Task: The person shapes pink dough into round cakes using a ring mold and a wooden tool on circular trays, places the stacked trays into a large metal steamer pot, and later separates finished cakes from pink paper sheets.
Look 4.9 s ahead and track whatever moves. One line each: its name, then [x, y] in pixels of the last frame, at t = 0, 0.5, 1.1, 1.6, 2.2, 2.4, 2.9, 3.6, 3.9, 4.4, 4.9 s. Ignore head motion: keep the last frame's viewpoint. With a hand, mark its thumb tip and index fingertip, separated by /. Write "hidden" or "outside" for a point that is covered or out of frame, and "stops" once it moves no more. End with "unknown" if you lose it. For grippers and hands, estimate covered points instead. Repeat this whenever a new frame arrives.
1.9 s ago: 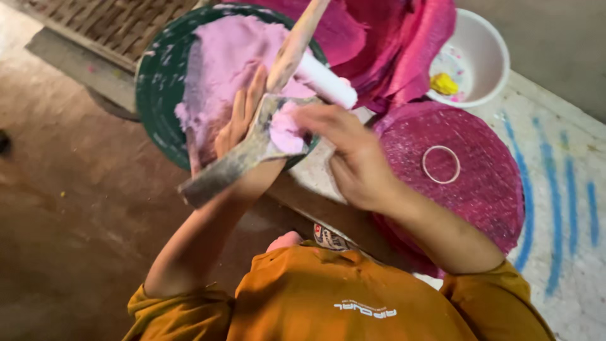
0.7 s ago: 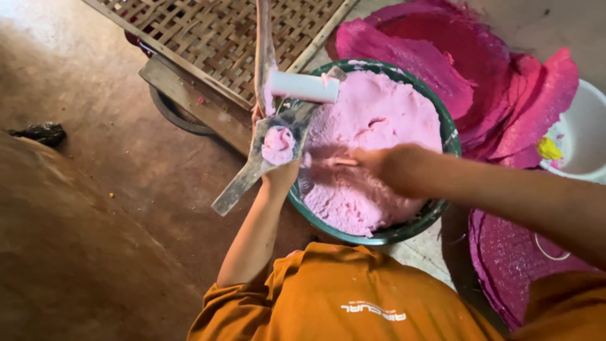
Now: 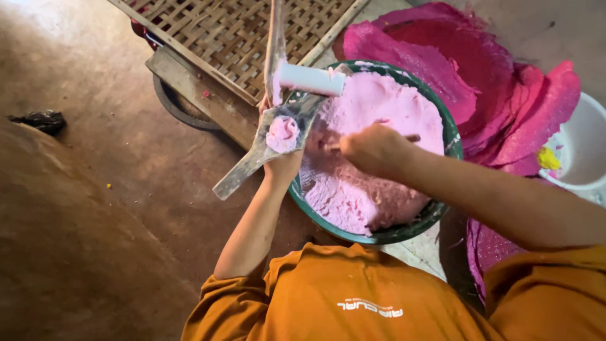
wooden dough press with brass nozzle: [282, 125] [327, 125] [335, 132] [363, 141] [360, 148] [337, 129] [320, 101] [345, 97] [312, 50] [483, 233] [544, 320]
wooden spatula: [369, 143] [460, 151] [536, 189] [520, 159] [474, 190] [521, 190] [517, 164] [401, 170] [386, 198] [350, 210] [350, 210]
left hand: [303, 122]/[281, 95] [346, 143]/[341, 104] [363, 150]/[369, 132] [385, 154]/[388, 126] [379, 172]/[382, 116] [364, 151]/[356, 97] [343, 108]/[326, 65] [354, 101]/[344, 65] [326, 87]/[326, 66] [471, 264]/[496, 224] [520, 332]/[522, 315]
right hand: [353, 148]/[363, 151] [461, 161]/[438, 146] [537, 197]/[517, 183] [449, 172]/[442, 161] [421, 184]/[419, 171] [515, 213]/[483, 181] [494, 186]/[476, 153] [396, 176]/[398, 150] [391, 218]/[379, 185] outside/[598, 168] outside

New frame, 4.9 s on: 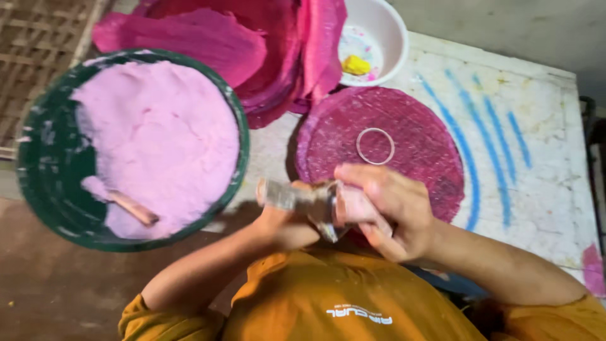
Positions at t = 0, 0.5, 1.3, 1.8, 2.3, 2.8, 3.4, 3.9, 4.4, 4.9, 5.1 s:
wooden dough press with brass nozzle: [331, 207] [479, 145] [451, 154] [407, 165] [377, 156] [383, 149] [388, 152] [382, 144] [428, 160] [396, 153] [397, 147]
white ring mold: [375, 146] [375, 148] [355, 172] stops
left hand: [346, 224]/[348, 207] [367, 137]/[352, 121] [355, 183]/[358, 167] [336, 127]/[348, 108] [293, 118]/[307, 112] [313, 105]/[323, 104] [316, 108]/[330, 106] [311, 87]/[334, 87] [349, 161]/[343, 129] [333, 84]/[353, 101] [332, 78]/[359, 92]
right hand: [363, 222]/[367, 171] [493, 210]/[449, 176] [480, 203]/[432, 184] [460, 176]/[434, 210] [415, 165]/[414, 205] [417, 160]/[420, 189] [415, 163]/[425, 200] [414, 159]/[407, 182] [474, 182]/[438, 200] [425, 169]/[420, 198] [429, 167]/[416, 185]

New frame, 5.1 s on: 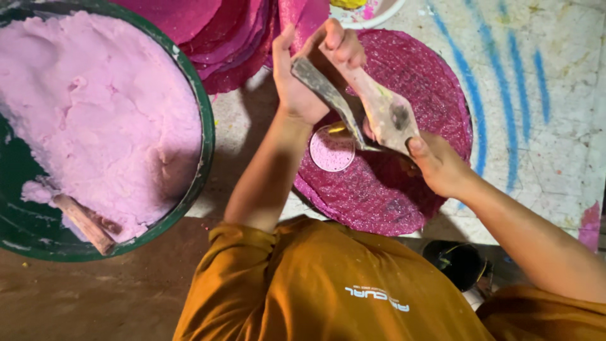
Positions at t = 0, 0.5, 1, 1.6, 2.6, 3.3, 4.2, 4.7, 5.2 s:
wooden dough press with brass nozzle: [379, 118] [399, 114] [450, 124] [383, 120] [338, 72] [350, 63] [426, 91] [461, 127] [353, 296]
white ring mold: [332, 148] [333, 148] [340, 132] [333, 102] [333, 102] [333, 102] [335, 104] [369, 75] [369, 75]
left hand: [288, 30]/[325, 50] [317, 141]/[306, 109] [340, 163]/[329, 95] [273, 32]/[327, 38] [228, 2]/[259, 24] [253, 2]/[276, 16] [348, 124]/[321, 68] [417, 159]/[420, 111] [315, 326]/[344, 294]
right hand: [418, 141]/[405, 155] [432, 150]/[404, 158] [486, 165]/[432, 143] [429, 124]/[414, 159] [367, 86]/[369, 88] [377, 75]/[389, 93] [467, 136]/[423, 135] [470, 178]/[460, 170] [399, 314]/[397, 254]

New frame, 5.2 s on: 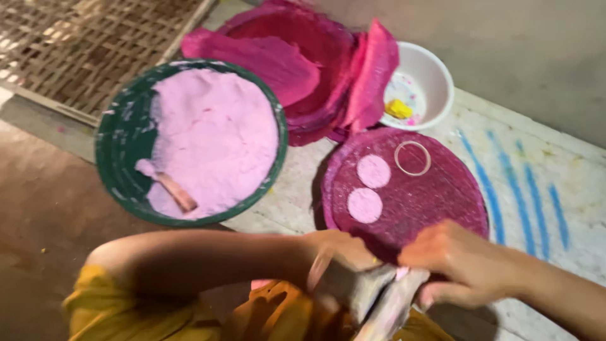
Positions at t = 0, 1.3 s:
wooden dough press with brass nozzle: [383, 298] [101, 122]
wooden spatula: [175, 191] [215, 126]
left hand: [344, 318]/[374, 300] [118, 115]/[85, 96]
right hand: [424, 307]/[424, 276] [194, 145]/[199, 141]

